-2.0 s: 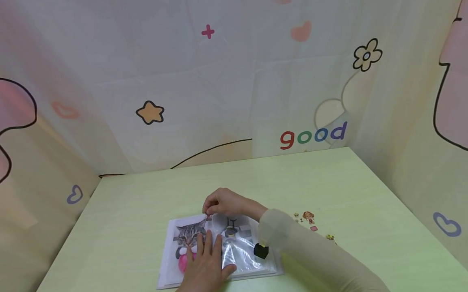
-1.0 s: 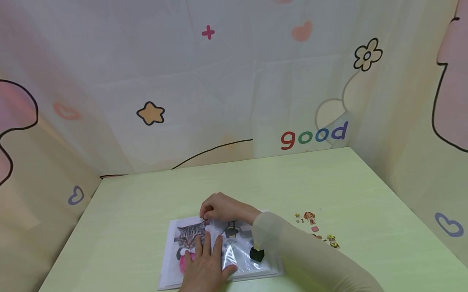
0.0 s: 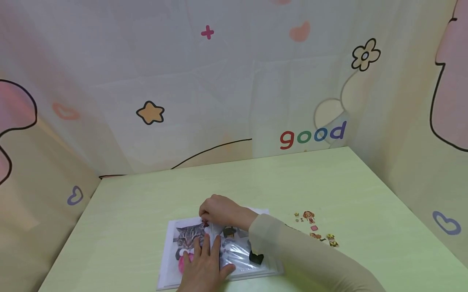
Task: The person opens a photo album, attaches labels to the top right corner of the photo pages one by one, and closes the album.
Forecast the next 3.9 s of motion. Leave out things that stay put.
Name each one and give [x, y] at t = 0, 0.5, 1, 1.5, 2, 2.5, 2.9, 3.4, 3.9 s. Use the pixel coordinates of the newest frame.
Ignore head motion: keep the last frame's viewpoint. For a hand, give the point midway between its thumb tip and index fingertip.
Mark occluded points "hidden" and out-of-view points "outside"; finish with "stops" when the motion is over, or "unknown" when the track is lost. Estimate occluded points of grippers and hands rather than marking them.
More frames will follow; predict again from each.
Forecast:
left hand: [230, 244] [230, 244] [230, 244] [220, 240] [213, 245] stops
right hand: [207, 213] [207, 215] [208, 216] [210, 219] [214, 223] [214, 224] [213, 226] [214, 223] [212, 230]

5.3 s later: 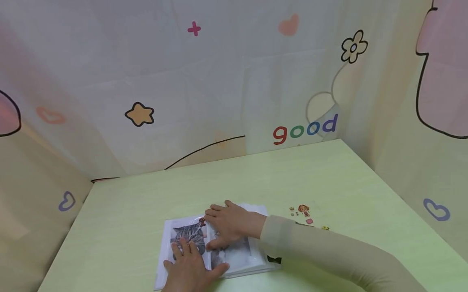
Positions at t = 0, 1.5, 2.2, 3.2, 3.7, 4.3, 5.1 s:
left hand: [212, 247] [213, 246] [212, 247] [212, 246] [212, 245] [222, 239] [237, 230]
right hand: [209, 225] [207, 229] [209, 222] [210, 217] [217, 210] [232, 199] [268, 196]

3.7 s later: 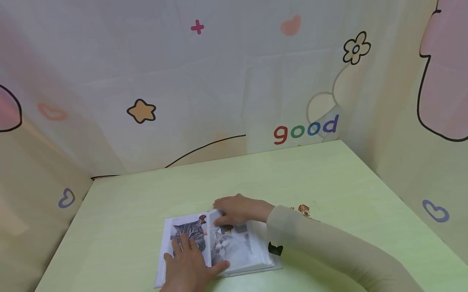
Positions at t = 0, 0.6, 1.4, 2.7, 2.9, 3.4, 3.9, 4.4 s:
left hand: [213, 244] [223, 238] [238, 229] [268, 219] [276, 221] [286, 222] [292, 226] [292, 228]
right hand: [218, 209] [233, 198] [269, 196] [302, 212] [304, 214] [312, 225] [316, 227] [321, 229]

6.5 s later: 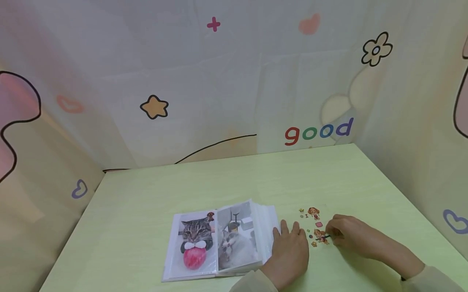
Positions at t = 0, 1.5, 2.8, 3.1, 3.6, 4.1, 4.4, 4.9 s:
right hand: [326, 234] [327, 232] [325, 230] [327, 232] [329, 232] [331, 237] [335, 240] [332, 233]

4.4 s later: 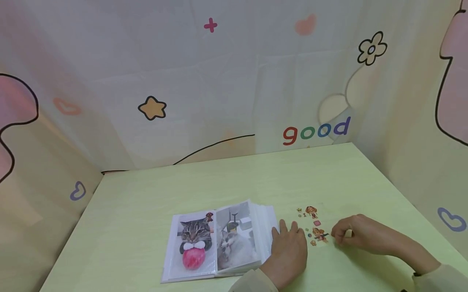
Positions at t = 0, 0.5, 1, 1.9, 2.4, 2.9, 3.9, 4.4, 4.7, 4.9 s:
small yellow cartoon sticker: [337, 238] [336, 237] [334, 236] [326, 223] [313, 215] [302, 210] [271, 210] [256, 208] [250, 209] [249, 210]
left hand: [299, 236] [300, 236] [302, 230] [276, 217] [247, 215] [244, 224] unknown
right hand: [334, 238] [330, 232] [330, 230] [322, 216] [310, 209] [300, 204] [271, 204] [257, 201] [251, 201] [249, 203]

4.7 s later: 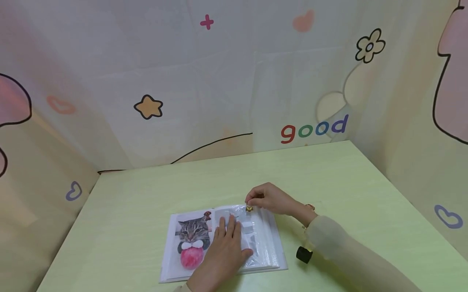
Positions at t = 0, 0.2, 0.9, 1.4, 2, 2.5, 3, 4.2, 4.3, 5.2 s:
right hand: [249, 201] [247, 202] [245, 204] [245, 206] [245, 206] [245, 206] [246, 203] [249, 214] [249, 215] [249, 218]

